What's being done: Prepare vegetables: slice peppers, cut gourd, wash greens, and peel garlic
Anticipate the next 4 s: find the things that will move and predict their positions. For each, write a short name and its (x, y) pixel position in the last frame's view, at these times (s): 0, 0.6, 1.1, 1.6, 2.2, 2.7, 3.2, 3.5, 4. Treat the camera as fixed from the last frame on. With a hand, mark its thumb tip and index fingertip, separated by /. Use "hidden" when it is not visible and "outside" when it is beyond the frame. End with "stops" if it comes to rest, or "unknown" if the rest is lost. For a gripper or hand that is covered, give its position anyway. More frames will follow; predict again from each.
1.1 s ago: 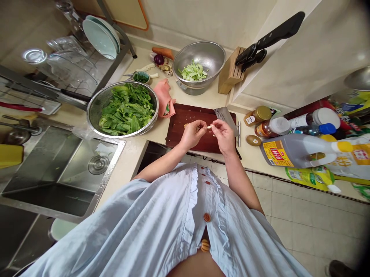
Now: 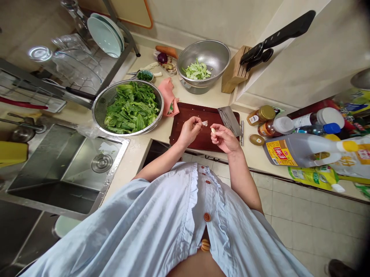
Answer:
papery garlic skin: (205, 123) (177, 126) hidden hidden hidden hidden hidden hidden hidden
left hand: (203, 123)/(201, 125) (180, 124)/(177, 126) (189, 126)/(182, 129) (183, 116)/(183, 131) (189, 138)/(185, 136) (144, 218)/(146, 223) unknown
right hand: (213, 133)/(212, 128) (204, 127)/(201, 125) (213, 121)/(209, 117) (218, 127)/(210, 123) (179, 138)/(175, 140) (145, 226)/(137, 229) (128, 268)/(132, 252) outside outside

